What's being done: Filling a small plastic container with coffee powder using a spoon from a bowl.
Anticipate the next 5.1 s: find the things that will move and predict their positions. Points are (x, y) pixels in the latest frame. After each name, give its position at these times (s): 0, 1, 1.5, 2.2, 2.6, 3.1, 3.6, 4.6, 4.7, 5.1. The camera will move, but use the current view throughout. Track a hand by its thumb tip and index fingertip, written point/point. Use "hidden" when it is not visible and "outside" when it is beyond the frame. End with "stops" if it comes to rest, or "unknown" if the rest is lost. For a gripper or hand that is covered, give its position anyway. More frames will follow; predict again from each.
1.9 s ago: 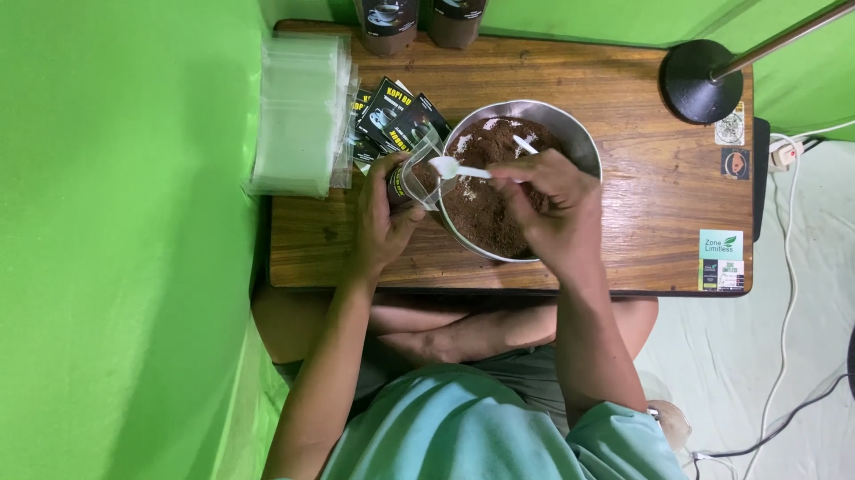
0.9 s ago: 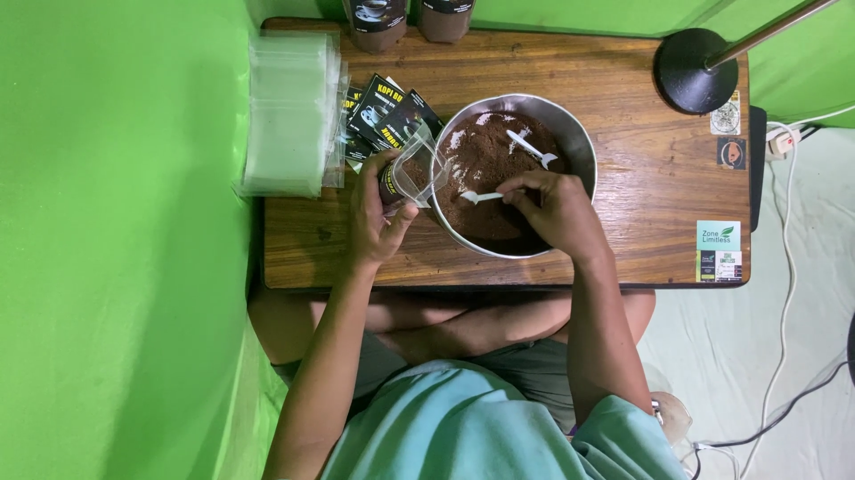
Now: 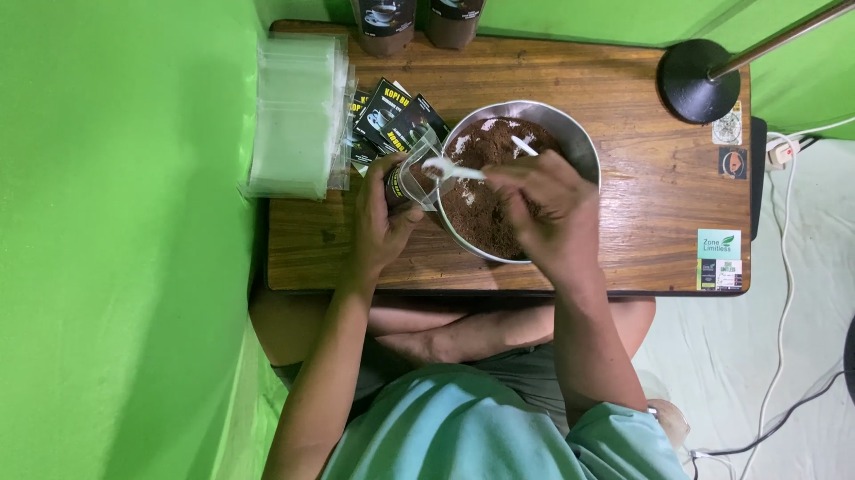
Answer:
clear plastic coffee pouch with black label: (414, 177) (413, 176) (416, 178) (415, 178) (413, 176) (415, 180) (406, 192) (402, 195) (410, 191) (402, 195)
small white plastic spoon: (457, 171) (503, 178) (468, 174) (511, 168) (500, 191) (482, 158) (412, 198) (397, 180) stops
right hand: (509, 180)/(489, 174) (535, 188)/(525, 177) (515, 180)/(496, 173) (555, 176)/(532, 170) (534, 197)/(514, 189) (531, 156)/(512, 153) (441, 174)/(430, 188) (409, 169)/(410, 182) (429, 152)/(412, 159) (452, 155)/(439, 171)

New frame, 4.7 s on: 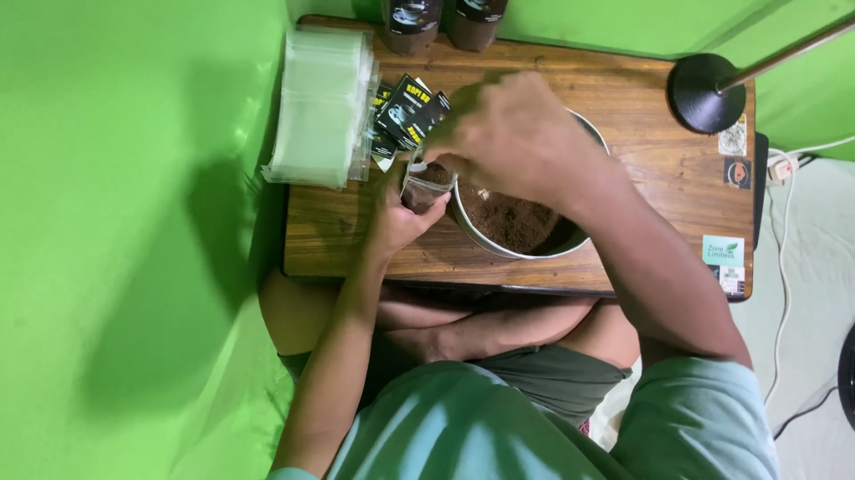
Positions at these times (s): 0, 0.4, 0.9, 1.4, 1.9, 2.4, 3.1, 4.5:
right hand: (453, 141)/(436, 148) (472, 147)/(460, 161) (473, 140)/(470, 157) (480, 144)/(467, 155) (457, 157)/(468, 166) (475, 149)/(466, 162) (430, 147)/(418, 162) (451, 161)/(469, 184)

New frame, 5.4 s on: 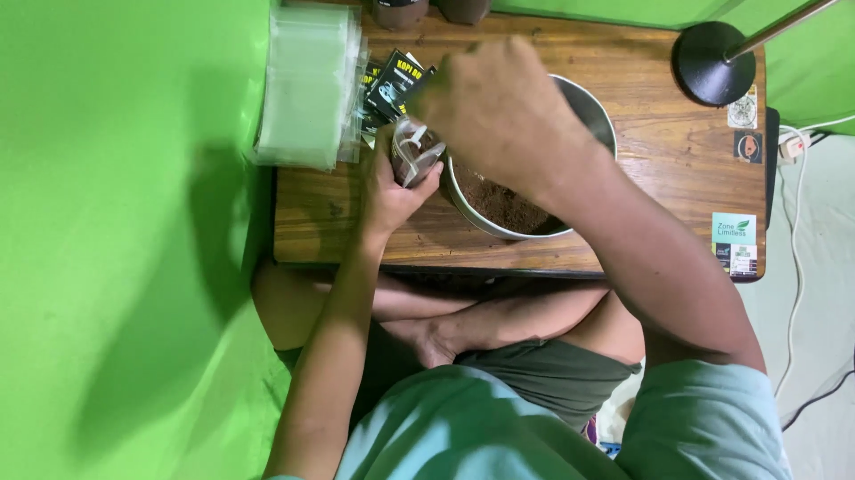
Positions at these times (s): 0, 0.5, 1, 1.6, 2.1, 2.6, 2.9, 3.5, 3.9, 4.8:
clear plastic coffee pouch with black label: (415, 153) (417, 148) (411, 152) (415, 150) (412, 164) (410, 166) stops
small white plastic spoon: (418, 135) (422, 137) (409, 150) (424, 136) (420, 142) (417, 148) (416, 151) (413, 146) (411, 141) hidden
left hand: (439, 168)/(413, 126) (439, 164)/(417, 124) (432, 169)/(416, 123) (440, 163)/(421, 121) (434, 182)/(410, 137) (430, 182)/(410, 142) (419, 182)/(406, 143) (431, 183)/(407, 141) (431, 183)/(408, 140) (427, 190)/(405, 138)
right hand: (465, 100)/(461, 111) (460, 99)/(462, 111) (416, 121)/(421, 119) (455, 96)/(469, 119) (483, 138)/(436, 139) (475, 176)/(482, 187) (479, 175)/(479, 187) (467, 165)/(476, 168) (441, 121)/(430, 122) (461, 167)/(486, 174)

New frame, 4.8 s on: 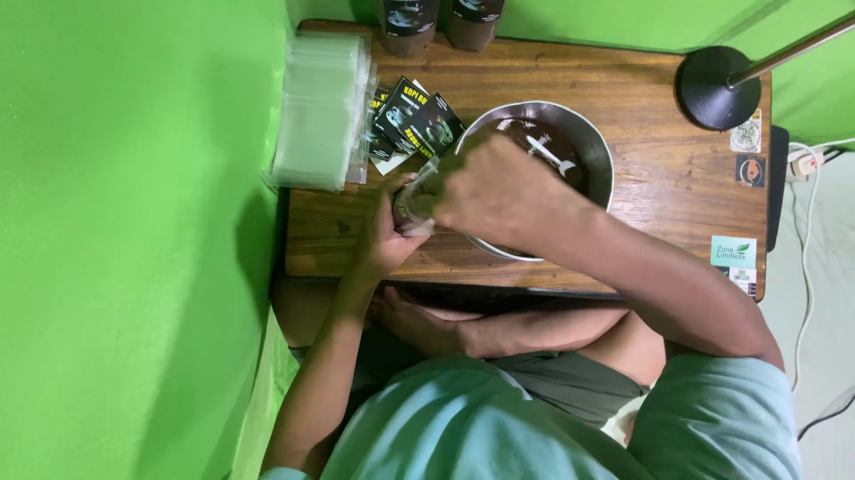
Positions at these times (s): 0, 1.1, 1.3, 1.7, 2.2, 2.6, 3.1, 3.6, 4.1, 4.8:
clear plastic coffee pouch with black label: (414, 203) (408, 204) (408, 209) (405, 209) (398, 211) (410, 203) (418, 197) (420, 199) (424, 195) (428, 199)
small white plastic spoon: hidden hidden hidden hidden hidden (429, 187) (499, 175) (490, 186) (515, 177) (504, 163)
left hand: (436, 223)/(415, 176) (437, 220)/(416, 180) (435, 226)/(422, 187) (428, 226)/(411, 185) (436, 241)/(423, 192) (441, 223)/(416, 180) (432, 234)/(408, 189) (429, 236)/(412, 184) (433, 235)/(414, 185) (438, 235)/(419, 188)
right hand: (466, 208)/(490, 216) (452, 196)/(453, 206) (430, 210)/(459, 221) (474, 205)/(476, 217) (429, 241)/(450, 217) (484, 185)/(446, 165) (530, 178)/(522, 171) (516, 185)/(508, 183) (548, 183)/(544, 178) (553, 173)/(534, 165)

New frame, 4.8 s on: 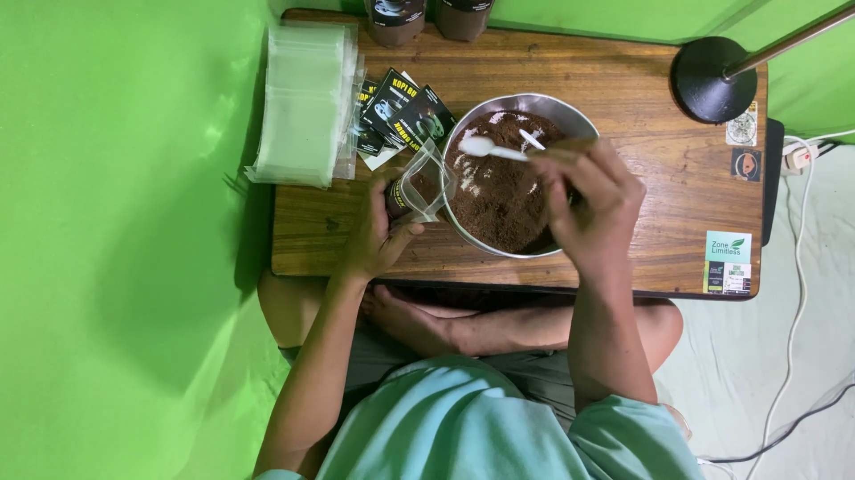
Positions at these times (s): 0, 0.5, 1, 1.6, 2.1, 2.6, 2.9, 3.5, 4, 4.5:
small white plastic spoon: (496, 151) (477, 174) (488, 168) (476, 154) (477, 180) (495, 163) (460, 182) (490, 159) (494, 165) (461, 177)
right hand: (547, 161)/(528, 153) (507, 178)/(496, 173) (533, 172)/(520, 170) (538, 165)/(511, 158) (506, 182)/(495, 181) (539, 172)/(528, 165) (507, 187)/(488, 183) (524, 164)/(510, 158) (532, 173)/(513, 164) (514, 185)/(492, 177)

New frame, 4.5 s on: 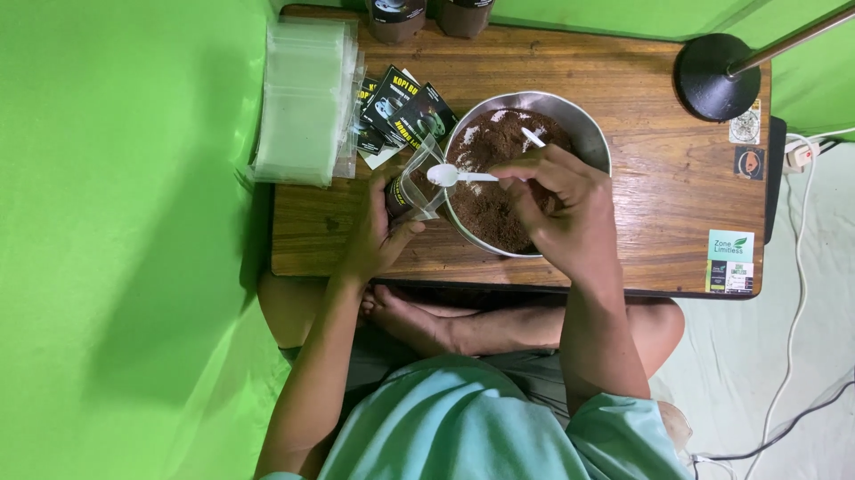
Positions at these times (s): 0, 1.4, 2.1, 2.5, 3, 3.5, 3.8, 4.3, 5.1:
small white plastic spoon: (464, 176) (507, 155) (507, 141) (481, 178) (507, 155) (456, 178) (507, 140) (493, 177) (471, 168)
right hand: (517, 185)/(495, 177) (547, 159)/(540, 152) (570, 154)/(539, 144) (513, 178)/(501, 176) (549, 163)/(538, 154) (518, 182)/(485, 181) (560, 153)/(536, 145) (531, 180)/(515, 173) (536, 174)/(505, 170)

